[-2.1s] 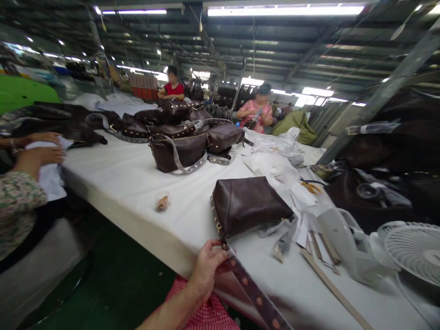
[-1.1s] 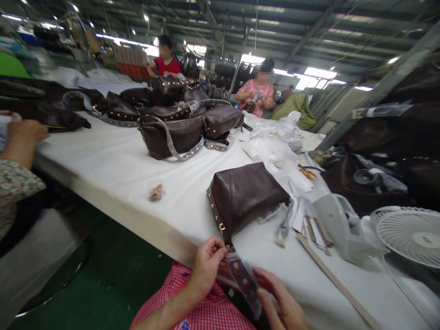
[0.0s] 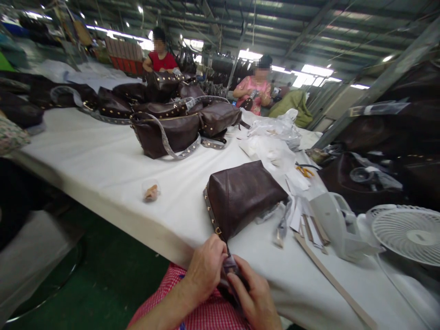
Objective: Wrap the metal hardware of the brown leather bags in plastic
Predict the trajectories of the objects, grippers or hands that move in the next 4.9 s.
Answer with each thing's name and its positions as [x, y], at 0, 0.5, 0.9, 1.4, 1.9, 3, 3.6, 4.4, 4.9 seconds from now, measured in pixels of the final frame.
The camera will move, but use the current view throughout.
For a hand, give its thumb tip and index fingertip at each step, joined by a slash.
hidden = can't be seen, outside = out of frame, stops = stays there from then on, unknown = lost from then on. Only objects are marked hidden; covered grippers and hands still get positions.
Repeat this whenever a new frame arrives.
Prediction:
brown leather bag with studded handle: [243, 195] [243, 193] [245, 193] [244, 192] [243, 192] [250, 194] [251, 193] [252, 192] [257, 187]
left hand: [221, 253]/[225, 259] [216, 242]/[220, 247] [221, 246]/[226, 250] [222, 244]/[225, 248] [228, 247]/[230, 253] [216, 240]/[215, 229] [217, 240]/[216, 230] [227, 253]/[217, 247] [226, 254]/[218, 263]
right hand: [231, 275]/[227, 259] [235, 285]/[233, 289] [227, 269]/[227, 274] [236, 258]/[237, 271] [236, 261]/[233, 271] [226, 242]/[222, 244] [223, 241]/[222, 241] [221, 240]/[217, 244] [233, 231]/[229, 234]

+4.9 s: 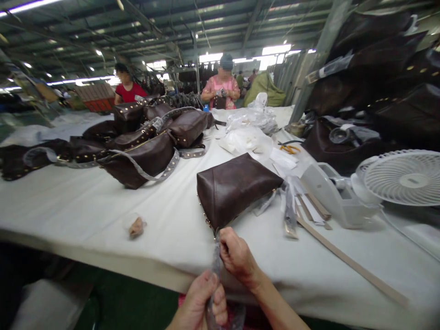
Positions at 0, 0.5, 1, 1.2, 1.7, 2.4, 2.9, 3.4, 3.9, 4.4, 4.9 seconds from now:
brown leather bag with studded handle: [235, 188] [233, 185] [234, 190] [238, 189] [244, 195] [248, 194] [247, 193] [258, 187] [264, 184] [250, 180] [222, 189]
left hand: [216, 275]/[215, 285] [221, 271]/[228, 273] [271, 292]/[271, 281] [252, 277]/[256, 285] [257, 254]/[261, 260] [261, 259]/[267, 266] [259, 257]/[268, 262] [278, 250]/[298, 238] [295, 224]/[299, 233] [276, 186]/[280, 187] [222, 222]/[237, 212]
right hand: [224, 243]/[219, 249] [224, 237]/[220, 241] [237, 253]/[244, 262] [256, 257]/[262, 267] [268, 269]/[270, 271] [274, 257]/[273, 263] [272, 271]/[269, 251] [303, 263]/[313, 279] [323, 242]/[326, 249] [326, 243]/[301, 245] unknown

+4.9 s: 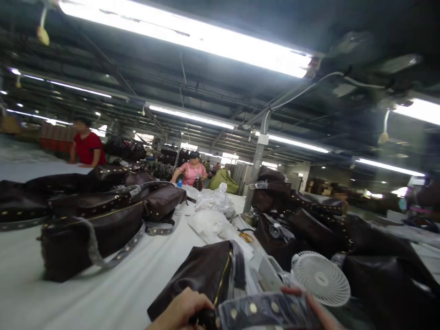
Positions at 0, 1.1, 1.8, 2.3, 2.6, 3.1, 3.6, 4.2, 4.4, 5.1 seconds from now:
brown leather bag with studded handle: [198, 282] [199, 260] [197, 260] [200, 261] [201, 261] [198, 265] [197, 262] [193, 263] [195, 264] [201, 258]
left hand: outside/[212, 317] [216, 266]/[222, 244] [216, 266]/[222, 248] [218, 267]/[224, 261] [219, 266]/[223, 248] [216, 263]/[221, 250] [216, 261]/[220, 254] [218, 261]/[223, 255] [217, 262]/[223, 246] [210, 251]/[214, 243]

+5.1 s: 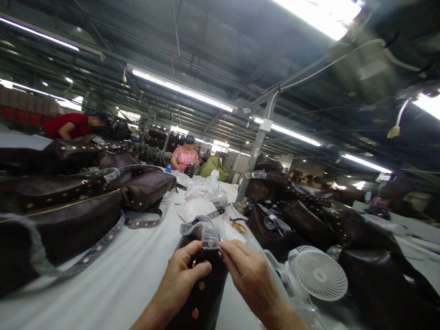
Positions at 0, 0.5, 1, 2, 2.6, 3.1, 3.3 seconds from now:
brown leather bag with studded handle: [199, 278] [198, 280] [197, 281] [196, 283] [193, 282] [199, 291] [202, 300]
left hand: [212, 267]/[216, 252] [212, 270]/[215, 260] [213, 269]/[212, 266] [215, 273]/[221, 249] [214, 268]/[216, 244] [214, 324]/[234, 313] outside
right hand: [224, 250]/[216, 253] [224, 247]/[222, 259] [223, 251]/[214, 251] [228, 250]/[224, 263] [226, 267]/[218, 272] unknown

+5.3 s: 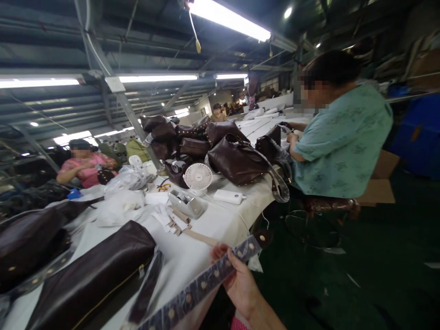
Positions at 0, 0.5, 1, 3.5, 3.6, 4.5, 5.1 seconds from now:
plastic-wrapped studded shoulder strap: [203, 283] [170, 304] [155, 322] [81, 326] [80, 327] outside outside
right hand: [228, 248]/[222, 246] [227, 243]/[219, 246] [205, 268]/[204, 268] outside outside outside outside

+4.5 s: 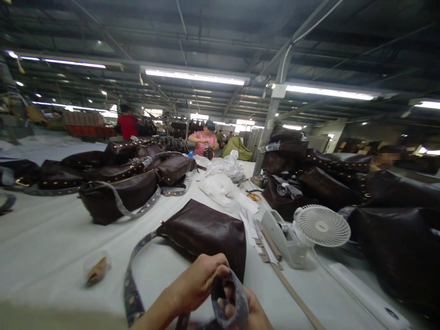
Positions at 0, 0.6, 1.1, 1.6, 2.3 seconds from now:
plastic-wrapped studded shoulder strap: [228, 298] [226, 307] [240, 290] [240, 269] [236, 271]
left hand: [229, 265]/[227, 284] [238, 271]/[228, 283] [231, 263]/[229, 276] [237, 262]/[238, 276] [230, 265]/[233, 271]
right hand: [217, 310]/[216, 319] [216, 329]/[203, 322] [238, 302]/[237, 293] [239, 267]/[236, 273] [245, 276]/[241, 273]

